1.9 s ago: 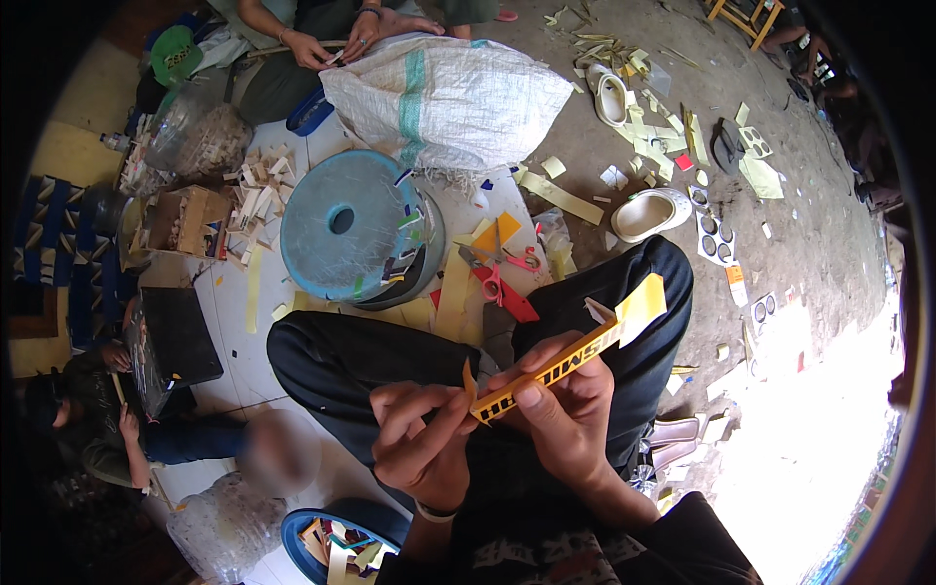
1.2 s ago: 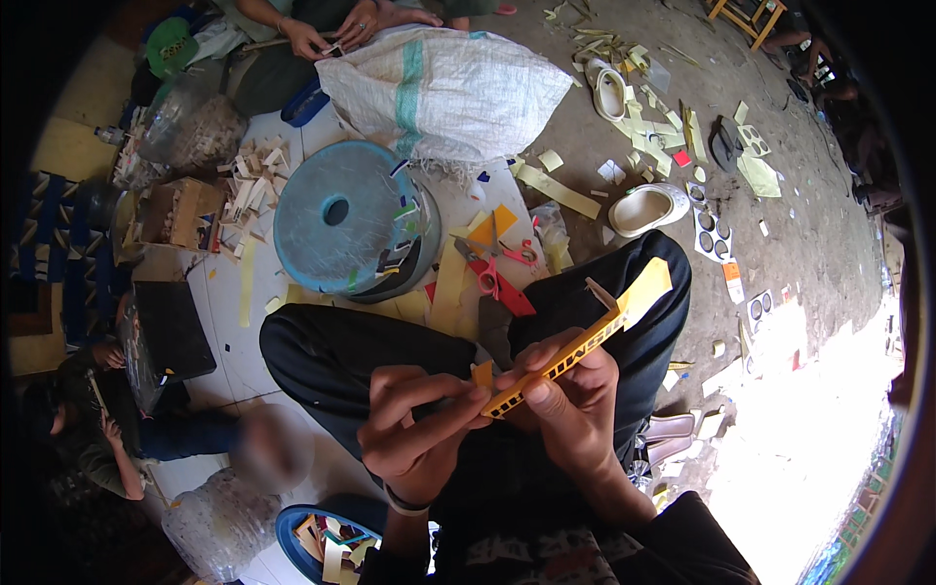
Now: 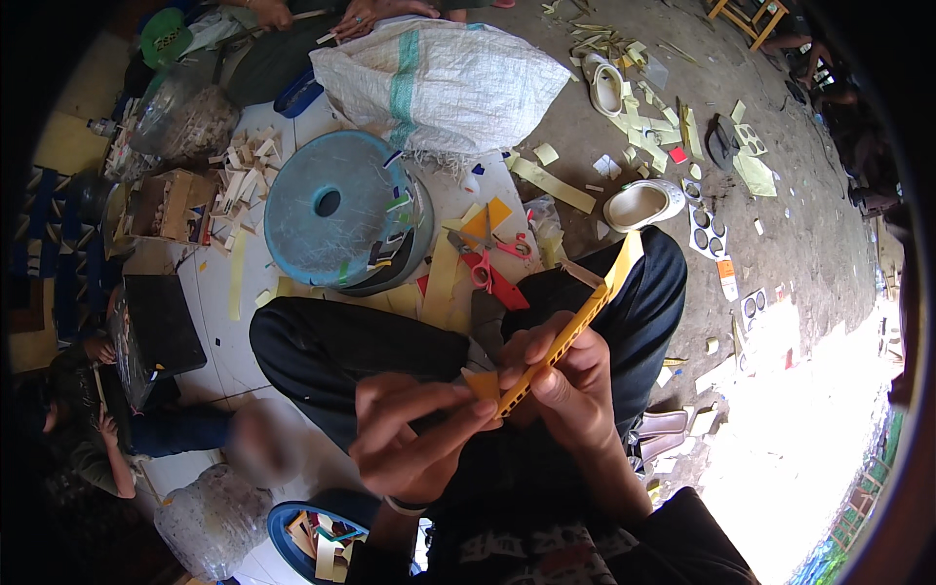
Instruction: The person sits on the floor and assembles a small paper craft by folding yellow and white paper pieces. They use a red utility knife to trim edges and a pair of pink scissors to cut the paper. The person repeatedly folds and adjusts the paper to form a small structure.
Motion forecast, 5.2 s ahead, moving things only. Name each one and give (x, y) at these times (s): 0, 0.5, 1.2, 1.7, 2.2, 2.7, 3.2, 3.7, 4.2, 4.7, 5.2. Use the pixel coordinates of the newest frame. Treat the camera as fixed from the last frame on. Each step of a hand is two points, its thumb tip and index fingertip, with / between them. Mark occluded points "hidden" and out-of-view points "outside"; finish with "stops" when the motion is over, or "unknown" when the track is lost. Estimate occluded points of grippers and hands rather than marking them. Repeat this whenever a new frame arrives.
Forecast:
yellow sticker-covered wooden craft frame: (560, 345) (567, 358) (570, 349) (565, 360) (566, 363) (578, 362) (573, 413) (529, 443) (457, 421) (451, 401) (438, 394)
red utility knife: (500, 282) (500, 282) (500, 282) (500, 282) (500, 282) (500, 282) (500, 282) (500, 282) (500, 282) (488, 272) (546, 308)
left hand: (500, 419)/(497, 402) (490, 413)/(494, 401) (498, 426)/(493, 393) (473, 406)/(466, 366) (507, 416)/(507, 409) (484, 383)/(467, 359) (474, 401)/(477, 398) (462, 388)/(495, 374) (410, 380)/(449, 366) (411, 350)/(440, 344) (403, 340)/(436, 339)
right hand: (540, 378)/(524, 352) (527, 390)/(527, 361) (548, 374)/(541, 351) (530, 397)/(525, 368) (551, 402)/(534, 377) (554, 400)/(548, 372) (522, 424)/(544, 408) (502, 437)/(503, 426) (484, 395)/(480, 368) (506, 301)/(507, 272) (557, 351)/(556, 320)

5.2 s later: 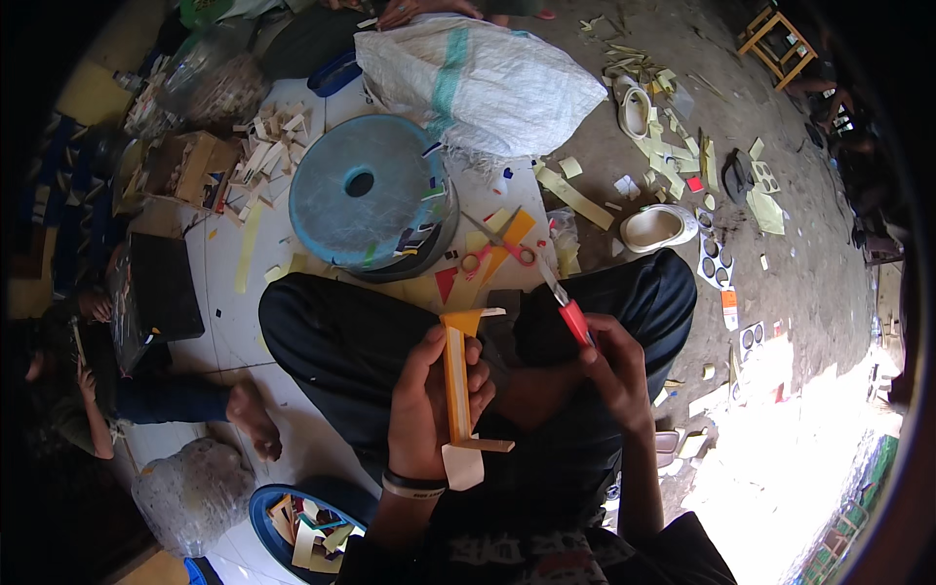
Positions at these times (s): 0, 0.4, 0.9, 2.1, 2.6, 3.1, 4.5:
yellow sticker-covered wooden craft frame: (458, 386) (474, 403) (478, 407) (476, 411) (486, 416) (491, 419) (480, 421)
red utility knife: (570, 313) (505, 376) (506, 362) (519, 366) (524, 376) (532, 378) (535, 370)
left hand: (430, 329)/(461, 332) (431, 342)/(463, 338) (435, 355)/(474, 341) (443, 360)/(475, 344) (433, 361)/(475, 341) (448, 380)/(481, 349) (437, 370)/(477, 349)
right hand: (574, 357)/(573, 327) (518, 397)/(520, 349) (526, 383)/(526, 342) (539, 385)/(537, 345) (543, 395)/(540, 354) (548, 401)/(545, 356) (547, 389)/(550, 351)

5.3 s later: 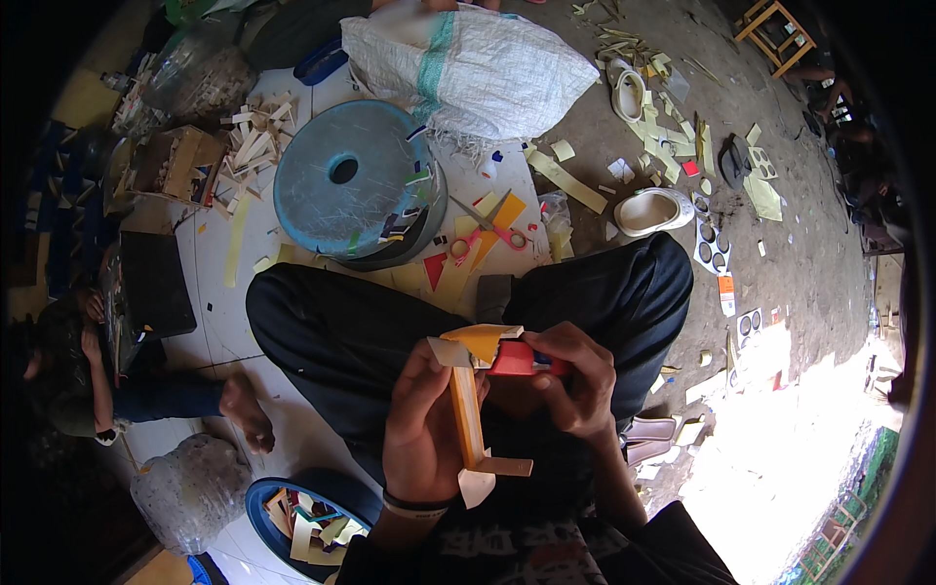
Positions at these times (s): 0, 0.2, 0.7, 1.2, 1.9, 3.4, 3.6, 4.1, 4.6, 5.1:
yellow sticker-covered wooden craft frame: (467, 407) (459, 401) (447, 370) (481, 381) (486, 400) (485, 366) (483, 359) (483, 354) (478, 361) (483, 363)
red utility knife: (512, 358) (510, 357) (528, 321) (508, 290) stops
left hand: (432, 360)/(451, 341) (418, 351)/(442, 332) (416, 331)/(430, 325) (464, 345)/(474, 329) (475, 362)/(484, 348) (483, 386)/(456, 355) (476, 377)/(460, 347) (469, 365)/(460, 334) (456, 366)/(462, 333) (464, 374)/(461, 343)
right hand: (530, 377)/(529, 335) (531, 379)/(528, 341) (541, 340)/(538, 312) (481, 339)/(497, 331) (497, 342)/(516, 341) (537, 324)/(548, 304) (533, 350)/(539, 309) (503, 350)/(526, 284) (488, 363)/(533, 298) (490, 364)/(539, 311)

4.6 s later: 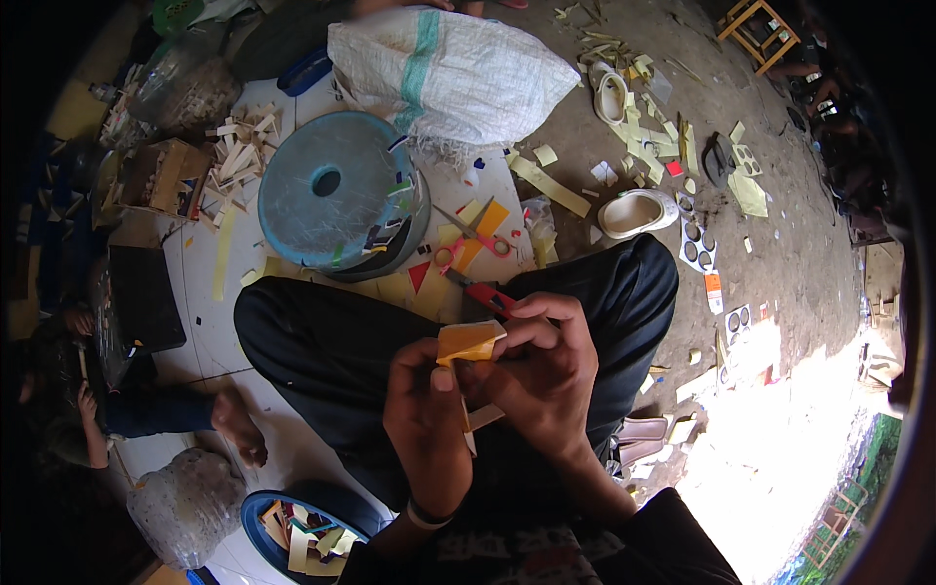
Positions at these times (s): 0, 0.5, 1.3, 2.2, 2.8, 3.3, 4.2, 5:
yellow sticker-covered wooden craft frame: (464, 370) (468, 371) (478, 375) (465, 367) (445, 366) (453, 371) (494, 371) (514, 399)
left hand: (441, 376)/(447, 343) (449, 383)/(446, 352) (461, 393)/(454, 365) (460, 383)/(445, 355) (438, 390)/(419, 361) (434, 394)/(429, 360) (498, 399)/(468, 378) (496, 371)/(506, 352)
right hand: (474, 372)/(516, 305) (476, 372)/(522, 318) (483, 366)/(535, 333) (486, 371)/(484, 352) (526, 290)/(544, 261) (490, 351)/(498, 342) (494, 386)/(508, 372) (530, 340)/(544, 319)

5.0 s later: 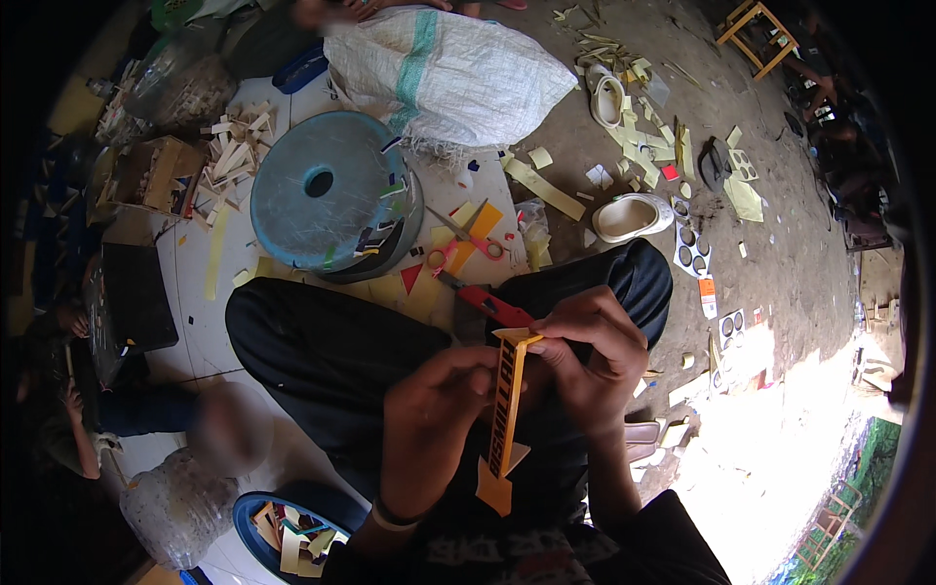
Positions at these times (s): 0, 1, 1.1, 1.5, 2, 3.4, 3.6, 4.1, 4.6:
yellow sticker-covered wooden craft frame: (505, 405) (568, 395) (552, 363) (458, 272) (452, 282) (452, 289) (453, 290) (447, 292) (468, 293)
left hand: (487, 377)/(497, 358) (485, 424)/(489, 396) (485, 410)/(486, 384) (457, 358)/(471, 340) (489, 363)/(485, 321) (490, 372)/(484, 343) (491, 372)/(484, 342) (495, 380)/(479, 340) (489, 381)/(476, 342)
right hand: (522, 346)/(536, 325) (512, 381)/(489, 385) (509, 376)/(486, 372) (496, 370)/(490, 344) (507, 368)/(510, 349) (507, 365)/(502, 357) (506, 365)/(503, 358) (495, 362)/(497, 354) (493, 374)/(491, 366)

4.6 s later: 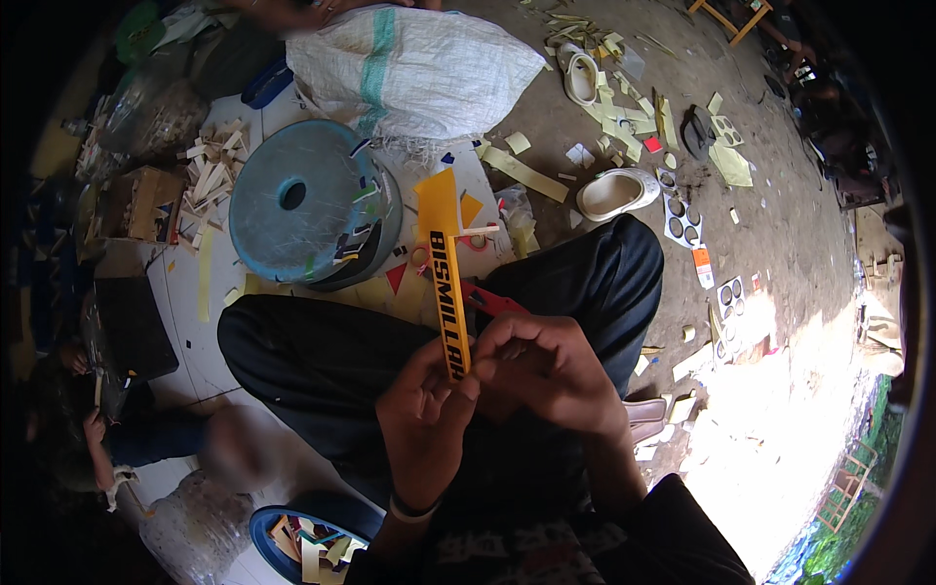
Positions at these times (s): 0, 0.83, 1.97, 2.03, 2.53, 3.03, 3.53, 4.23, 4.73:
yellow sticker-covered wooden craft frame: (446, 290) (433, 275) (411, 351) (405, 359) (412, 414) (391, 411) (398, 389) (473, 446) (464, 312)
left hand: (476, 377)/(461, 337) (464, 367)/(458, 316) (459, 378)/(445, 333) (458, 382)/(448, 339) (465, 377)/(452, 349) (460, 366)/(453, 343) (459, 370)/(444, 329) (441, 382)/(451, 355) (476, 382)/(462, 356)
right hand: (480, 369)/(477, 361) (493, 367)/(488, 348) (481, 381)/(485, 362) (486, 384)/(488, 367) (488, 392)/(491, 378) (484, 386)/(492, 377) (477, 379)/(506, 341) (469, 376)/(475, 349) (470, 344)/(469, 334)

